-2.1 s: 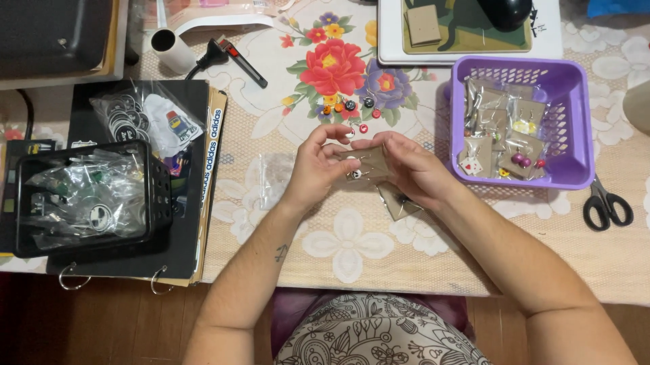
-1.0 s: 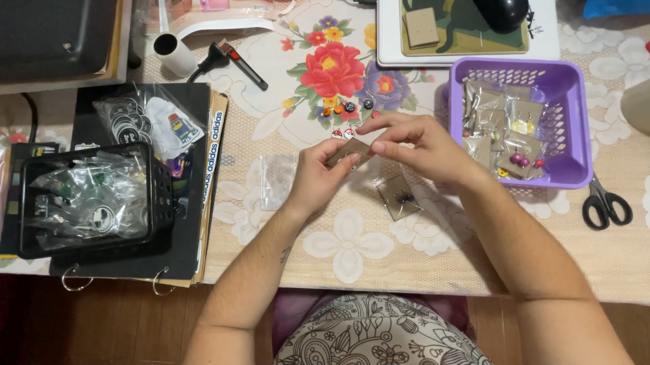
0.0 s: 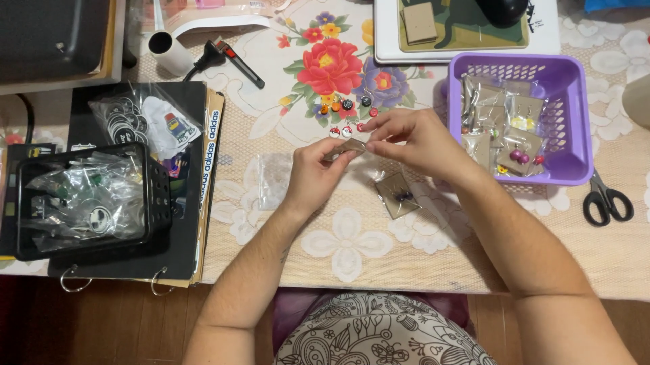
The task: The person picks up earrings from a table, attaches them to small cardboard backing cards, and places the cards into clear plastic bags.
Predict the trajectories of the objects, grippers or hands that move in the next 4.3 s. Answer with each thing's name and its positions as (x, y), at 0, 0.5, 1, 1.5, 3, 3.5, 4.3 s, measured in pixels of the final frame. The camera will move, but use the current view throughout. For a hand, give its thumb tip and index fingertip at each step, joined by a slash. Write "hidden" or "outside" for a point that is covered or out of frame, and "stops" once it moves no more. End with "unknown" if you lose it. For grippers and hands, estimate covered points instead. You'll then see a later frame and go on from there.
brown cardboard backing card: (347, 148) (343, 144) (350, 148) (385, 109) (373, 164) stops
small clear plastic bag: (351, 148) (348, 144) (352, 150) (359, 177) (320, 173) (280, 183) hidden
white smiley face earring: hidden hidden hidden (385, 118) hidden (377, 172) hidden
white smiley face earring: hidden hidden hidden (380, 120) (356, 167) stops
left hand: (354, 153)/(354, 145) (350, 150)/(349, 143) (362, 158)/(359, 145) (340, 186)/(344, 175) (307, 151)/(309, 144) (288, 160)/(291, 151) (322, 193)/(300, 146)
right hand: (371, 145)/(367, 142) (367, 137)/(360, 133) (367, 141)/(364, 136) (405, 99)/(405, 94) (328, 192)/(329, 199) (297, 229)/(299, 238) (375, 174)/(377, 133)

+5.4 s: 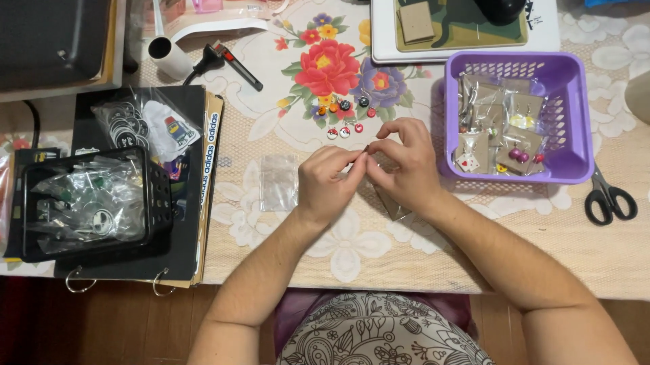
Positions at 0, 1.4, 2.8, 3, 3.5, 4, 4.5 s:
brown cardboard backing card: (365, 153) (311, 129) (326, 130) (330, 130) (330, 132) (336, 119) (337, 128)
left hand: (364, 153)/(364, 154) (308, 123)/(309, 126) (321, 129)/(326, 134) (322, 130)/(328, 136) (325, 127)/(331, 132) (330, 131)/(331, 128) (333, 136)/(334, 130)
right hand: (367, 151)/(371, 151) (367, 122)/(367, 119) (330, 140)/(334, 146) (333, 142)/(336, 146) (333, 144)/(338, 147) (340, 134)/(344, 138) (339, 131)/(344, 132)

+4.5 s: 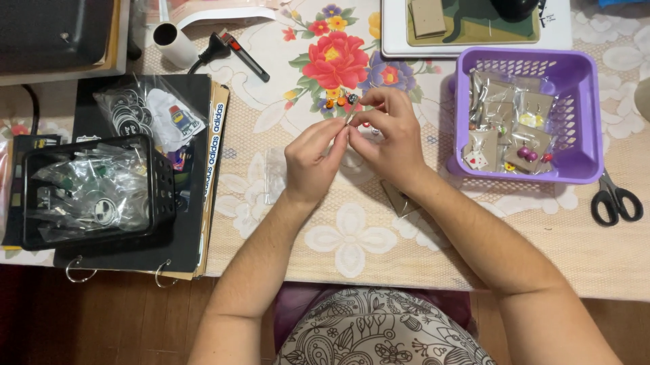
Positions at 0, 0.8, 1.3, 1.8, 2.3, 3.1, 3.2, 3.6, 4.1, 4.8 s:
brown cardboard backing card: (349, 120) (334, 110) (320, 161) (371, 134) (375, 158) (434, 4) stops
brown cardboard backing card: (399, 201) (399, 201) (399, 201) (399, 201) (399, 201) (399, 201) (399, 201) (399, 201) (398, 168) (387, 131)
small clear plastic bag: (399, 201) (399, 201) (399, 201) (399, 201) (399, 201) (399, 201) (399, 201) (399, 201) (395, 164) (384, 121)
dark purple bead earring: (405, 194) (405, 194) (405, 194) (405, 194) (405, 194) (405, 194) (405, 194) (405, 194) (405, 178) (394, 136)
dark purple bead earring: (413, 191) (413, 191) (413, 191) (413, 191) (413, 191) (413, 191) (413, 191) (413, 191) (407, 167) (398, 130)
left hand: (344, 129)/(346, 122) (317, 118)/(320, 116) (301, 150)/(307, 150) (355, 130)/(354, 120) (352, 139)/(355, 143) (351, 145)/(353, 145) (351, 145)/(353, 146) (384, 182)/(378, 158) (391, 182)/(389, 136) (352, 138)/(347, 120)
right hand: (350, 123)/(356, 125) (378, 118)/(383, 117) (378, 119)/(381, 110) (375, 146)/(376, 148) (414, 164)/(399, 160) (458, 6)/(468, 5) (462, 9)/(471, 8) (418, 106)/(419, 104) (397, 187)/(400, 141) (390, 143)/(407, 110)

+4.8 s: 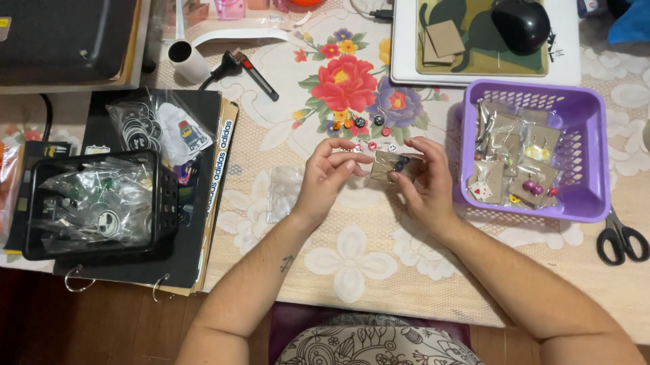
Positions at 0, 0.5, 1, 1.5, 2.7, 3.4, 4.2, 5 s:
brown cardboard backing card: (391, 167) (381, 175) (346, 150) (290, 133) (397, 226) (398, 223) (393, 213) (393, 213)
small clear plastic bag: (388, 167) (387, 176) (381, 165) (348, 187) (404, 167) (388, 163) (297, 204) (284, 199)
dark purple bead earring: (398, 166) (388, 178) (349, 156) (288, 146) (399, 228) (400, 224) hidden hidden
dark purple bead earring: (403, 160) (395, 175) (346, 167) (282, 157) (376, 226) (377, 222) hidden hidden
left hand: (357, 165)/(352, 146) (366, 178)/(355, 140) (326, 143)/(314, 119) (263, 123)/(246, 109) (392, 203)/(392, 200) (378, 213)/(381, 208) (278, 218)/(282, 227) (259, 209)/(262, 210)
right hand: (394, 171)/(413, 141) (389, 184)/(403, 149) (400, 168)/(417, 143) (378, 189)/(371, 177) (437, 189)/(462, 149) (412, 191)/(410, 156) (319, 188)/(327, 178) (303, 190)/(305, 187)

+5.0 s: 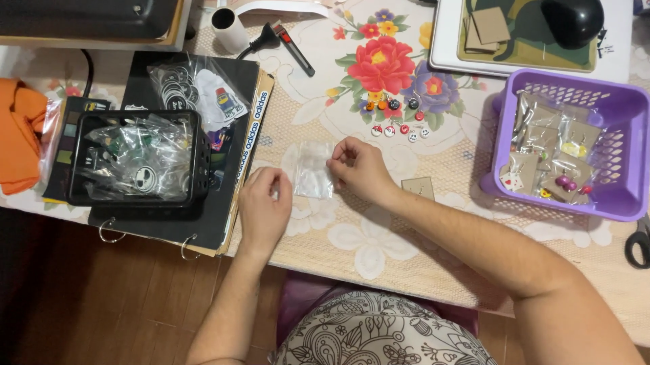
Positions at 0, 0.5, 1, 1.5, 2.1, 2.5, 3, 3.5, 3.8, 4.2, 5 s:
brown cardboard backing card: (417, 189) (417, 189) (421, 197) (418, 200) (418, 200) (416, 184) (425, 175) (425, 168) stops
dark purple bead earring: hidden (426, 199) (423, 199) (423, 202) (418, 204) (422, 192) (431, 179) hidden hidden hidden hidden
left hand: (288, 178)/(290, 179) (356, 180)/(338, 137) (370, 157)/(363, 132) (416, 198)/(410, 178) (414, 227)/(412, 181) (411, 199)/(420, 160) (421, 171)/(421, 176) (432, 179)/(425, 179) (430, 181)/(425, 176) (428, 179)/(422, 179) (422, 174)/(420, 178)
right hand: (330, 166)/(333, 163) (415, 158)/(424, 134) (428, 183)/(428, 164) (423, 181)/(426, 178) (425, 180)/(427, 179) (422, 179)/(424, 172) (434, 172)/(440, 161) (430, 170)/(436, 170) stops

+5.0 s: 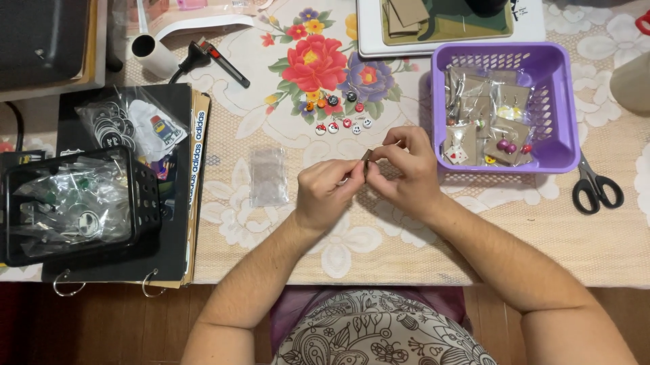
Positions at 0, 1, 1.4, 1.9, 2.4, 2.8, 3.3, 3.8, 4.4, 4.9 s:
brown cardboard backing card: (367, 158) (304, 123) (306, 124) (324, 126) (327, 131) (318, 129) (324, 131) (326, 143) (345, 153) (354, 153)
dark purple bead earring: hidden (304, 146) (304, 145) (323, 134) (339, 124) (351, 117) (344, 115) stops
left hand: (364, 164)/(363, 168) (291, 123)/(295, 127) (291, 124)/(296, 128) (312, 130)/(315, 135) (315, 133)/(319, 136) (301, 126)/(305, 131) (297, 121)/(304, 127) (333, 144)/(331, 142) (348, 152)/(347, 137) (342, 143)/(346, 144)
right hand: (373, 159)/(375, 159) (342, 119)/(339, 108) (350, 104)/(349, 88) (320, 144)/(321, 143) (326, 140)/(329, 142) (356, 104)/(358, 105) (325, 142)/(326, 138) (339, 143)/(339, 139) (358, 156)/(360, 148) (383, 143)/(376, 144)

